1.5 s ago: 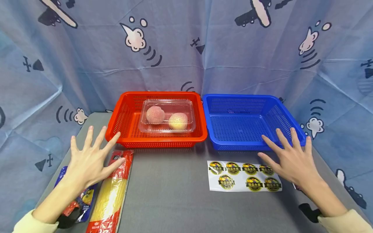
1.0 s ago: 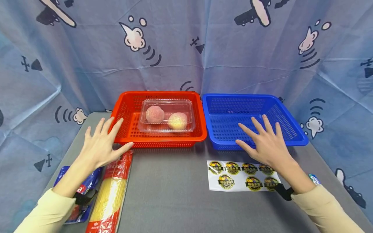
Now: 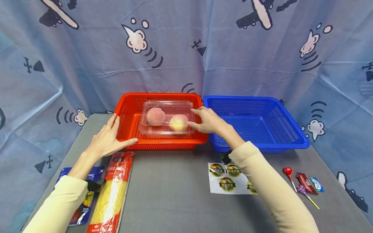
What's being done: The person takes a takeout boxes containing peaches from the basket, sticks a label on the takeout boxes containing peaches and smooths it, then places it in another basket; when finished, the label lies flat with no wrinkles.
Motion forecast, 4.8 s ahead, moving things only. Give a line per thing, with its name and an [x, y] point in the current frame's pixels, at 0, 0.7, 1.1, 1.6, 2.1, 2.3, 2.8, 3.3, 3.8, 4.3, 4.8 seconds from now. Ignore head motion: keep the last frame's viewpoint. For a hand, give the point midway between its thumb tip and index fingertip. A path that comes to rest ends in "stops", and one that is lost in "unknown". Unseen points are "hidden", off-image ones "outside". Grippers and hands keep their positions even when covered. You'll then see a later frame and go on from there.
clear plastic takeout box with two peaches: [168, 118] [165, 118] [159, 118] [159, 119] [158, 118] [157, 115] [154, 115] [161, 105] [168, 115] [171, 155] [169, 177]
right hand: [196, 117] [192, 126] [185, 117] [187, 114] [184, 118] [181, 116] [176, 113] [186, 107] [207, 117] [213, 153] [208, 176]

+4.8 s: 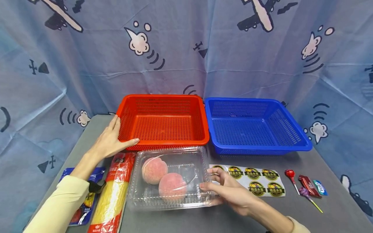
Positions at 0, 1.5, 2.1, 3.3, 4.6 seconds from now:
left hand: [134, 127] [139, 135] [157, 169] [161, 172] unknown
right hand: [209, 177] [220, 172] [230, 179] [230, 187] [232, 189]

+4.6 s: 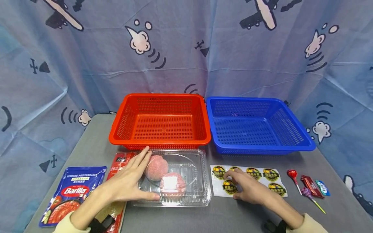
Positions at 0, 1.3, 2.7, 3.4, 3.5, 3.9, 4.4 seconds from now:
round black and yellow label sticker: [230, 186] [227, 181] [170, 165] [165, 168] [165, 168] [163, 169] hidden
right hand: [233, 189] [230, 181] [176, 166] [170, 172] [170, 171] [171, 173] [166, 172]

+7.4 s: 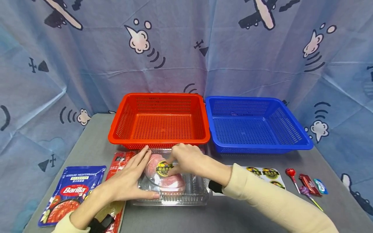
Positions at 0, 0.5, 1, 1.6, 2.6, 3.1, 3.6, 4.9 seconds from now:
right hand: [173, 170] [181, 175] [182, 170] [177, 170] [201, 150] [258, 130] [296, 131] [300, 134]

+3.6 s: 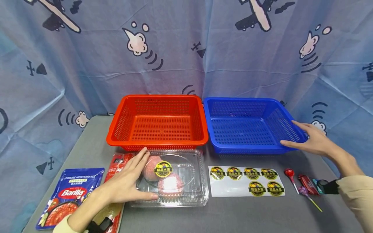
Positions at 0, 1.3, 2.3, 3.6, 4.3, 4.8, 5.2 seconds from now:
clear plastic takeout box with two peaches: [169, 178] [169, 178] [171, 180] [205, 153] [226, 114] [242, 118] [243, 126]
round black and yellow label sticker: [163, 170] [163, 170] [165, 171] [197, 143] [222, 105] [239, 109] [241, 119]
left hand: [160, 172] [158, 168] [148, 173] [175, 149] [208, 111] [228, 114] [232, 121]

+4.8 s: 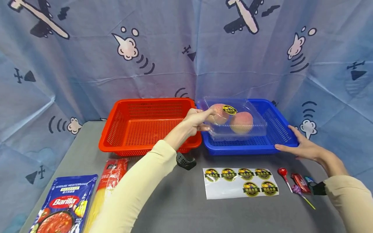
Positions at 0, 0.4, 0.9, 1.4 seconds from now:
clear plastic takeout box with two peaches: [233, 119] [234, 127] [234, 127] [237, 128]
round black and yellow label sticker: [230, 110] [233, 120] [231, 119] [235, 121]
left hand: [219, 115] [223, 123] [224, 124] [227, 126]

